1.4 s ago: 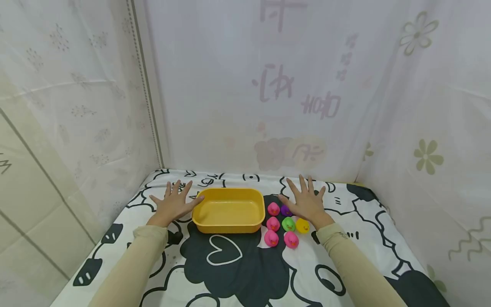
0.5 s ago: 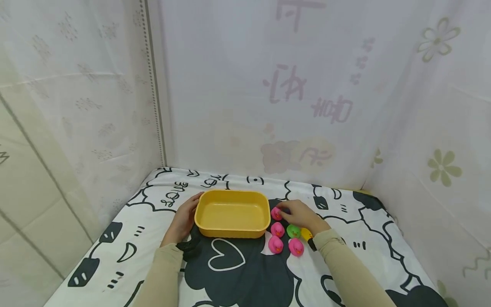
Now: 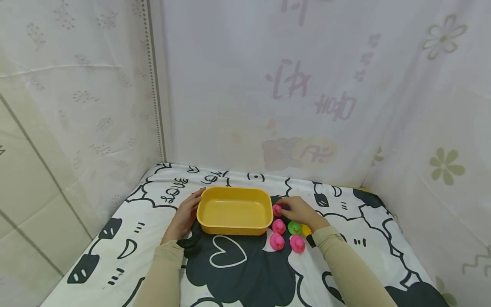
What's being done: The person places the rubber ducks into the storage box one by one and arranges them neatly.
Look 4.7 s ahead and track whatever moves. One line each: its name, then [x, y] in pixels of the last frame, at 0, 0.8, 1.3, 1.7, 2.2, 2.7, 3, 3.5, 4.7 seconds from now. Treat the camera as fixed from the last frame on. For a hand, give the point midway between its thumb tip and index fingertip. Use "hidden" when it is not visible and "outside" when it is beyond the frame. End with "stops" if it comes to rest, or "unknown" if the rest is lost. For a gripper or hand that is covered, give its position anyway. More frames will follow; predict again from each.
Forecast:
pink rubber duck: [277, 211] [260, 190] [242, 195] [238, 194] [232, 200] [224, 202] [221, 204] [218, 205] [217, 205]
right hand: [271, 210] [256, 187] [236, 192] [230, 192] [225, 197] [216, 200] [213, 202] [211, 202] [280, 191]

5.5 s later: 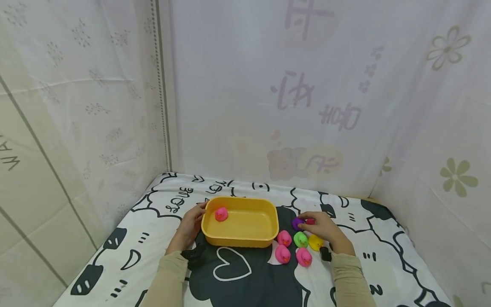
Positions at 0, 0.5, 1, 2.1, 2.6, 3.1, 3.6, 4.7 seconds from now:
purple rubber duck: [298, 224] [297, 223] [297, 224] [295, 219] [292, 214] [280, 203] [264, 204] [238, 213]
right hand: [293, 223] [291, 223] [291, 223] [290, 218] [287, 213] [276, 204] [258, 203] [230, 211]

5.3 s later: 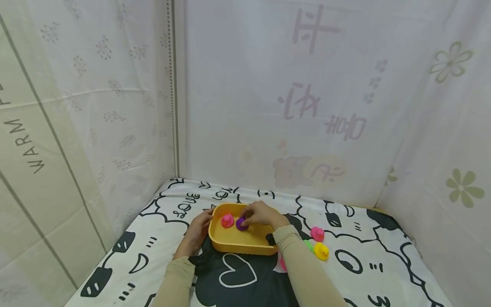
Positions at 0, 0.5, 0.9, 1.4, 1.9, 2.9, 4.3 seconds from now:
right hand: [234, 223] [234, 221] [233, 220] [238, 217] [247, 214] [302, 221] [314, 233]

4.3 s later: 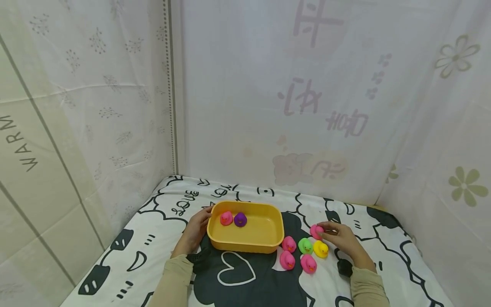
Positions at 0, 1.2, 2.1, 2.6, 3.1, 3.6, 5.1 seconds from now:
pink rubber duck: [317, 231] [316, 231] [315, 227] [298, 213] [265, 210] [255, 213] [254, 222]
right hand: [313, 231] [313, 231] [312, 224] [294, 212] [259, 209] [247, 211] [246, 220]

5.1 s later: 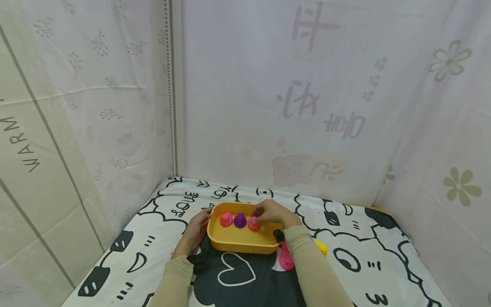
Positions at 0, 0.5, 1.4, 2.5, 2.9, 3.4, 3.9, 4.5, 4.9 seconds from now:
right hand: [246, 221] [244, 222] [244, 221] [286, 218] [310, 230] [314, 244] [314, 246] [313, 242] [313, 242]

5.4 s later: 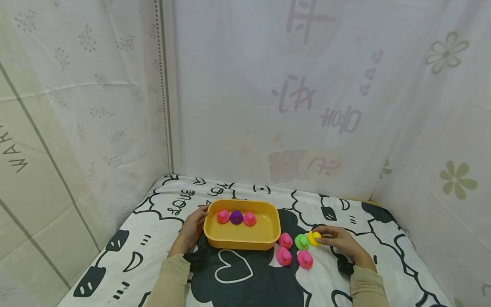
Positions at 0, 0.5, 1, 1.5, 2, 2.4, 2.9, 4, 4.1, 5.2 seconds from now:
yellow rubber duck: [314, 239] [314, 238] [313, 239] [313, 238] [314, 236] [311, 232] [297, 215] [262, 217] stops
right hand: [310, 237] [310, 237] [310, 237] [310, 236] [310, 233] [307, 228] [292, 213] [257, 216] [256, 217] [256, 220]

